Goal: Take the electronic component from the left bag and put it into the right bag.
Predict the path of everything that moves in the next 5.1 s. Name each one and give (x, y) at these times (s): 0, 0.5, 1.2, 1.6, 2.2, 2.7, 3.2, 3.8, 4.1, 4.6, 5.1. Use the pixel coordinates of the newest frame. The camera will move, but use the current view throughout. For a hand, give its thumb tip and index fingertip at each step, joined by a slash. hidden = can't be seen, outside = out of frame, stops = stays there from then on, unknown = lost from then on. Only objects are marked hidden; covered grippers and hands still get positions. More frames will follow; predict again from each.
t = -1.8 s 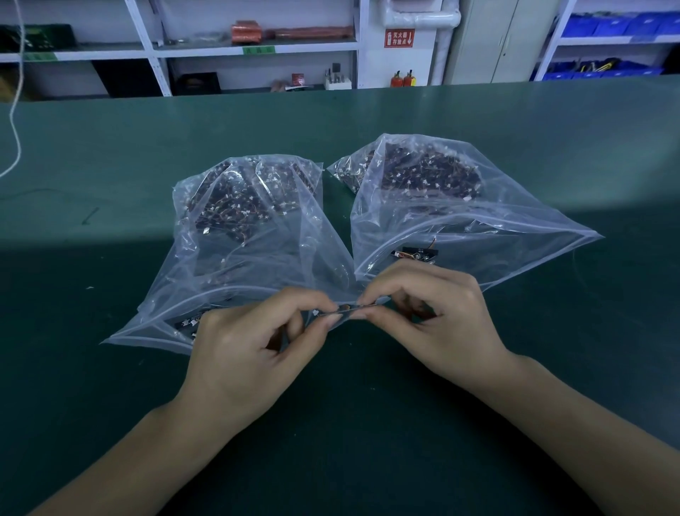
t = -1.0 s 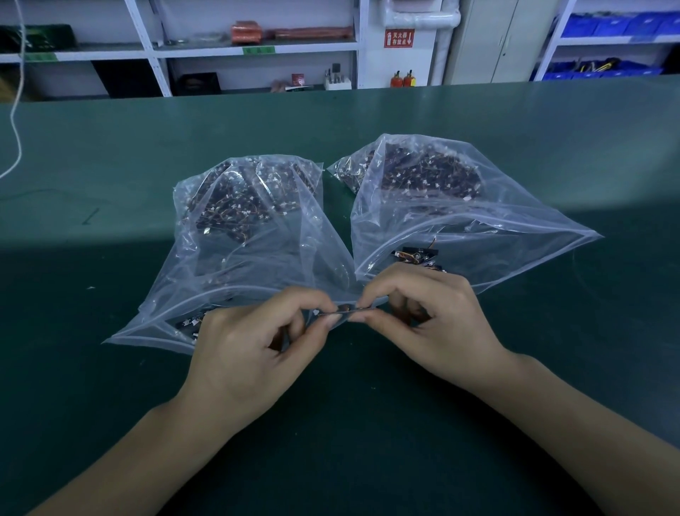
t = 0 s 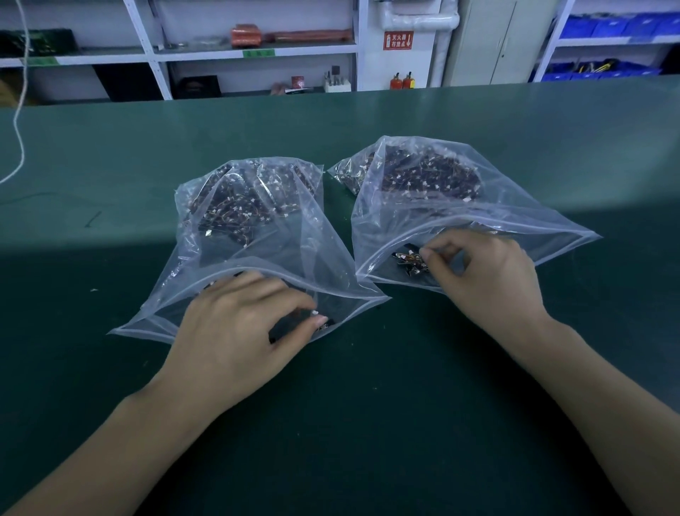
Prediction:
small black circuit strip with wire: (317, 316) (325, 305) (342, 319) (346, 313) (346, 311) (345, 311) (369, 296) (422, 249) hidden hidden hidden
left hand: (319, 315)/(309, 312) (313, 300)/(314, 304) (336, 314)/(318, 308) (343, 320)/(326, 326) (334, 311)/(328, 312) (332, 311)/(326, 312) (332, 311)/(321, 302) (298, 306)/(296, 296) (301, 321)/(284, 305) (290, 315)/(275, 316) (302, 301)/(311, 309)
right hand: (428, 252)/(429, 257) (404, 269)/(405, 284) (356, 312)/(355, 307) (361, 299)/(363, 302) (360, 301)/(363, 299) (359, 303)/(363, 300) (382, 288)/(382, 287) (442, 254)/(437, 250) (429, 253)/(424, 253) (411, 259)/(408, 260) (410, 260)/(405, 257)

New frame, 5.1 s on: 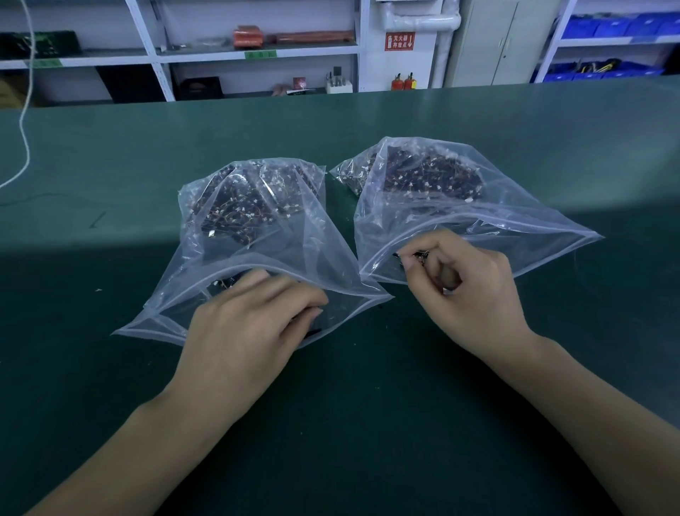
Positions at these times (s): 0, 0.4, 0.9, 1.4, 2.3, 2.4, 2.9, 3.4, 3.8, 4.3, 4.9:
small black circuit strip with wire: hidden (339, 310) (350, 306) (349, 305) (358, 308) (372, 297) (431, 241) hidden hidden hidden hidden
small black circuit strip with wire: hidden hidden hidden hidden hidden hidden hidden hidden (312, 334) (321, 314) (347, 308)
left hand: (305, 301)/(314, 309) (323, 309)/(329, 294) (330, 310)/(336, 290) (331, 311)/(330, 291) (340, 321)/(335, 314) (339, 315)/(313, 334) (303, 290)/(281, 315) (316, 322)/(273, 324) (317, 341)/(299, 337) (318, 310)/(313, 319) (325, 314)/(325, 310)
right hand: (412, 260)/(408, 258) (368, 296)/(364, 275) (368, 299)/(364, 296) (365, 299)/(366, 295) (369, 305)/(369, 304) (381, 296)/(378, 294) (440, 243)/(432, 237) (432, 248)/(423, 241) (428, 252)/(417, 247) (405, 268)/(392, 265) (369, 300)/(366, 295)

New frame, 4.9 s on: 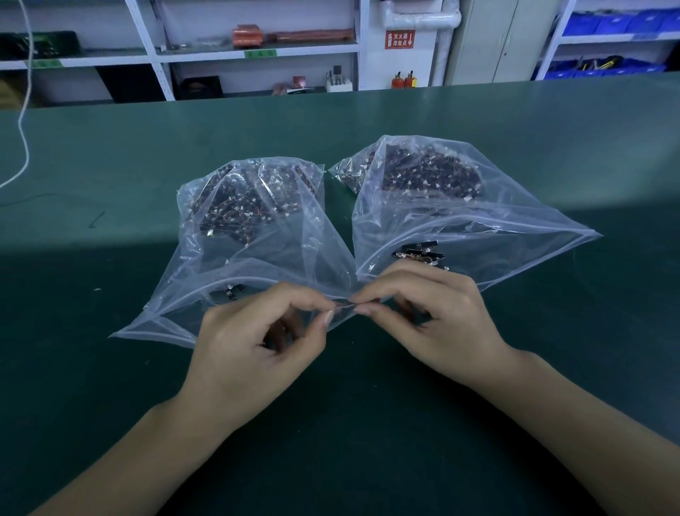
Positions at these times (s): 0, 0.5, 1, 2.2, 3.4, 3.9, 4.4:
small black circuit strip with wire: (344, 306) (345, 309) (344, 309) (419, 247) hidden hidden hidden
small black circuit strip with wire: hidden hidden hidden hidden hidden (328, 308) (320, 287)
left hand: (322, 312)/(322, 308) (327, 308)/(323, 310) (326, 311)/(322, 314) (298, 304)/(301, 298) (284, 321)/(281, 320) (321, 303)/(316, 304) (302, 291)/(297, 292)
right hand: (366, 298)/(363, 294) (366, 297)/(366, 299) (366, 298)/(366, 297) (440, 246)/(436, 236) (416, 257)/(408, 256) (408, 261)/(400, 259) (379, 284)/(373, 270)

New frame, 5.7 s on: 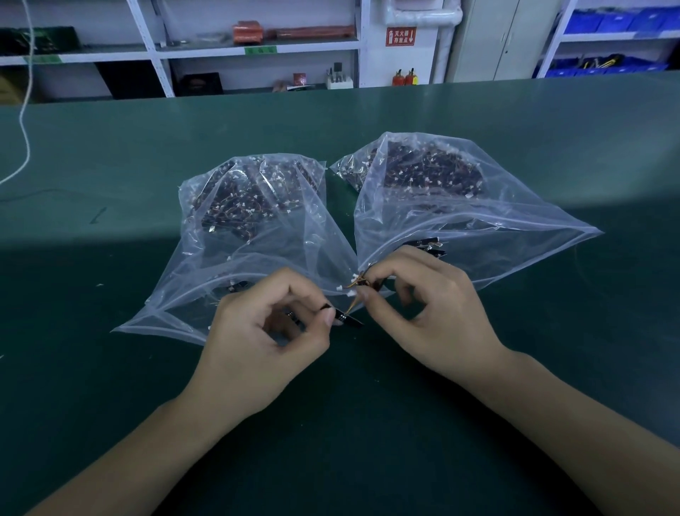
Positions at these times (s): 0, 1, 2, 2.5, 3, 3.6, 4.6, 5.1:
small black circuit strip with wire: (343, 317) (340, 296) (348, 298) (351, 297) (393, 268) (412, 247) hidden hidden
small black circuit strip with wire: (367, 283) (357, 329) (357, 329) (357, 329) (357, 329) (359, 332) (346, 293) (355, 295)
left hand: (330, 312)/(323, 311) (320, 297)/(315, 297) (330, 305)/(332, 299) (332, 306)/(332, 298) (334, 309)/(333, 289) (356, 351)/(352, 336) (329, 291)/(340, 287) (339, 302)/(339, 293)
right hand: (364, 287)/(370, 290) (365, 312)/(391, 299) (363, 295)/(367, 294) (365, 294)/(367, 289) (402, 267)/(403, 266) (414, 256)/(424, 273) (374, 289)/(358, 287) (366, 291)/(363, 295)

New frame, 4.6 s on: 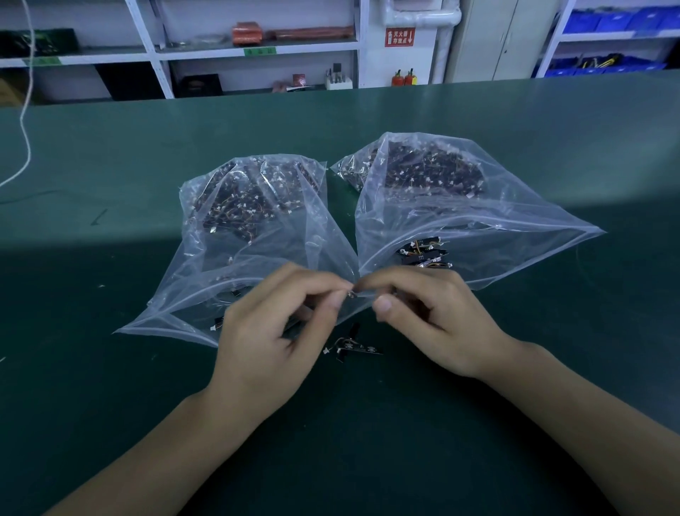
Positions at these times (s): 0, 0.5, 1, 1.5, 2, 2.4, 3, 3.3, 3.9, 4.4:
small black circuit strip with wire: (348, 293) (358, 295) (352, 296) (354, 292) (352, 295) (421, 257) (429, 250) hidden hidden hidden
small black circuit strip with wire: (361, 349) (361, 349) (361, 349) (361, 349) (361, 349) (361, 349) (361, 350) (366, 348) (361, 303) (350, 301)
left hand: (331, 291)/(343, 287) (342, 302)/(342, 293) (329, 296)/(329, 295) (331, 297)/(331, 300) (333, 299)/(331, 297) (335, 300)/(336, 279) (368, 352)/(357, 337) (363, 342)/(354, 344) (341, 301)/(341, 303) (337, 303)/(330, 299)
right hand: (377, 288)/(360, 287) (368, 290)/(366, 295) (363, 301)/(364, 299) (366, 295)/(361, 299) (365, 297)/(364, 302) (418, 260)/(422, 265) (432, 257)/(418, 244) (420, 268)/(408, 268) (365, 303)/(362, 294) (365, 296)/(366, 291)

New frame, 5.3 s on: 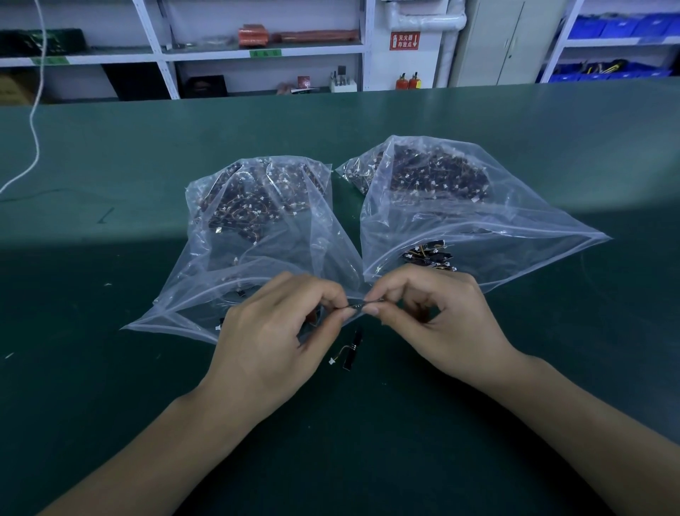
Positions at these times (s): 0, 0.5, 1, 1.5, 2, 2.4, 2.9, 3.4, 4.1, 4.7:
small black circuit strip with wire: (357, 305) (358, 300) (417, 254) hidden hidden hidden hidden hidden hidden hidden
small black circuit strip with wire: (353, 351) (353, 351) (353, 351) (346, 357) (367, 309) (353, 299) (360, 300) (358, 299) (372, 285) hidden
left hand: (342, 308)/(334, 310) (348, 308)/(341, 290) (373, 355)/(339, 346) (366, 361)/(351, 360) (348, 311)/(346, 309) (351, 310)/(341, 305) (341, 308)/(339, 309) (339, 307)/(337, 311) (342, 306)/(324, 324) (306, 292)/(301, 292)
right hand: (369, 301)/(371, 300) (374, 299)/(376, 297) (419, 261)/(420, 260) (427, 254)/(433, 262) (374, 303)/(373, 307) (378, 288)/(375, 286) (374, 292)/(372, 292) (372, 295)/(372, 293) (393, 280)/(394, 284) (448, 248)/(442, 238)

